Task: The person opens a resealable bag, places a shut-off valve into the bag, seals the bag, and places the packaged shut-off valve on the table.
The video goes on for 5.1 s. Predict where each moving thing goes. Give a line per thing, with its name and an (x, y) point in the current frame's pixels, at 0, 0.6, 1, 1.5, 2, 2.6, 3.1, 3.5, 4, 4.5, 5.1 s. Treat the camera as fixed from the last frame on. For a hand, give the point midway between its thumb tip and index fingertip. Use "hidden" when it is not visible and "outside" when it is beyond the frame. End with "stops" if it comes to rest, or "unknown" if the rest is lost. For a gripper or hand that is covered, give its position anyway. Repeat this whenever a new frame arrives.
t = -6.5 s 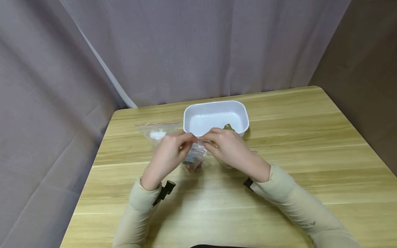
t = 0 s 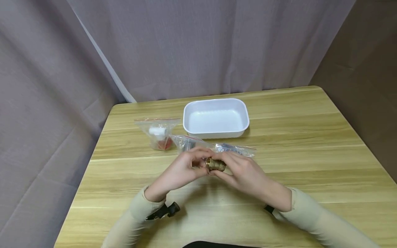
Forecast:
small clear resealable bag: (205, 165) (211, 184) (213, 186) (214, 186) (213, 186) (212, 180) (214, 179) (213, 179) (212, 178) (216, 179) (220, 180)
brass shut-off valve with red handwheel: (215, 165) (217, 179) (216, 182) (215, 184) (213, 184) (211, 179) (214, 178) (213, 180) (212, 180) (216, 181) hidden
left hand: (219, 164) (220, 175) (220, 176) (217, 174) (214, 174) (209, 169) (216, 172) (213, 175) (209, 174) (218, 175) (224, 175)
right hand: (218, 165) (222, 179) (223, 184) (224, 184) (222, 183) (230, 174) (229, 179) (229, 176) (228, 171) (230, 176) (228, 178)

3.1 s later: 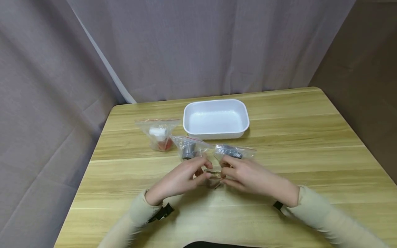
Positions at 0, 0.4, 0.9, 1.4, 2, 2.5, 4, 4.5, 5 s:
left hand: (217, 173) (213, 176) (209, 174) (218, 176) (225, 176) (218, 175) (218, 170) (214, 169) (200, 148)
right hand: (229, 180) (230, 177) (228, 172) (230, 177) (228, 178) (229, 179) (239, 168) (238, 168) (227, 150)

